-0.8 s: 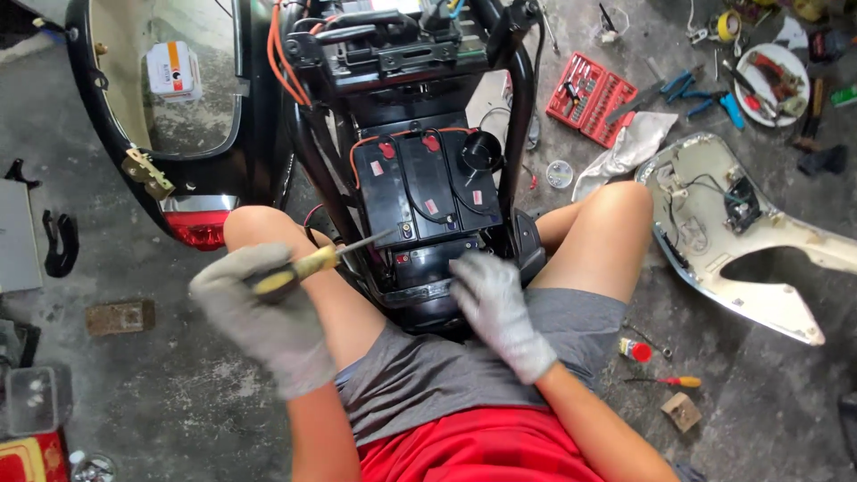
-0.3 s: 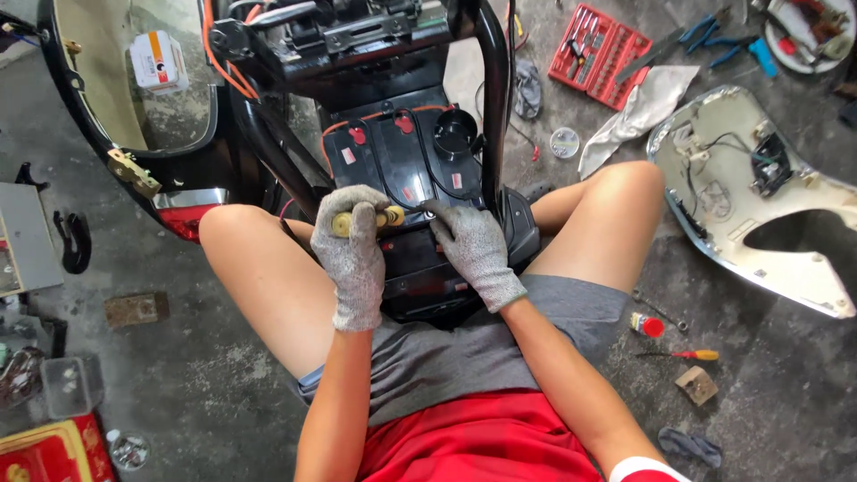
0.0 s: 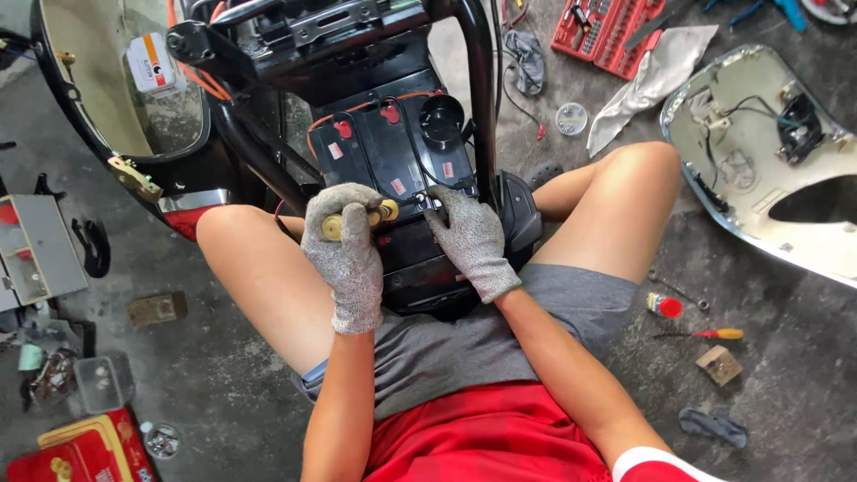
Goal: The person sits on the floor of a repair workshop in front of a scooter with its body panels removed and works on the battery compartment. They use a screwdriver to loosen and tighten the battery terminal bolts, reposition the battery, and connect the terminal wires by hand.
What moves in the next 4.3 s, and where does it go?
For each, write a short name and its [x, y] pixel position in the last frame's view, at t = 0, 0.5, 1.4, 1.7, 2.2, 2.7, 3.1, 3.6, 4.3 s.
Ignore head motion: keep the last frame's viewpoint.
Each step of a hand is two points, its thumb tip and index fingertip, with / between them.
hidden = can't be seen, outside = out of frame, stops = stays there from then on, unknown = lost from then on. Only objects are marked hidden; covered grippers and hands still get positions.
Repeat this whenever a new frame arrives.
yellow and black screwdriver: [372, 216] [389, 211] [407, 213] [428, 211] [407, 209] [313, 289] [274, 310] [277, 293] [374, 224]
left hand: [362, 201]/[362, 202] [388, 194]/[388, 194] [399, 200]/[398, 213] [440, 202]/[435, 216] [402, 194]/[399, 200] [271, 271]/[282, 293] [192, 309]/[233, 311] [243, 280]/[247, 283] [369, 200]/[369, 203]

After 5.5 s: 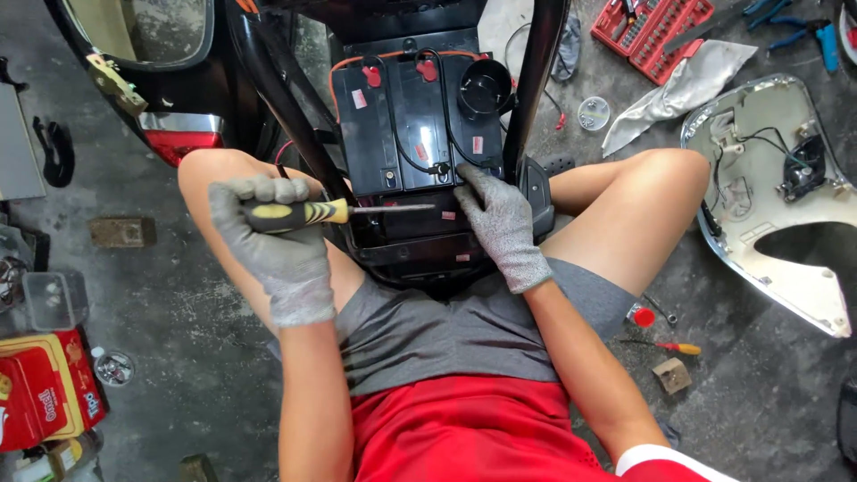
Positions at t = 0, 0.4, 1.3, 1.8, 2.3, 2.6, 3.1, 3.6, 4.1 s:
yellow and black screwdriver: [328, 212] [334, 220] [345, 219] [303, 235] [264, 248] [275, 262] [257, 297] [237, 285] [298, 254]
left hand: [223, 187]/[251, 200] [245, 194]/[269, 203] [262, 186]/[290, 199] [200, 219]/[227, 225] [131, 254]/[174, 248] [148, 270]/[191, 266] [141, 316]/[185, 301] [121, 289]/[156, 286] [198, 227]/[225, 233]
right hand: [459, 188]/[462, 167] [440, 175]/[442, 164] [432, 204]/[437, 178] [439, 211]/[433, 175] [453, 211]/[458, 204] [430, 181]/[438, 175] [423, 175]/[444, 183] [436, 159]/[452, 190] [467, 180]/[472, 181]

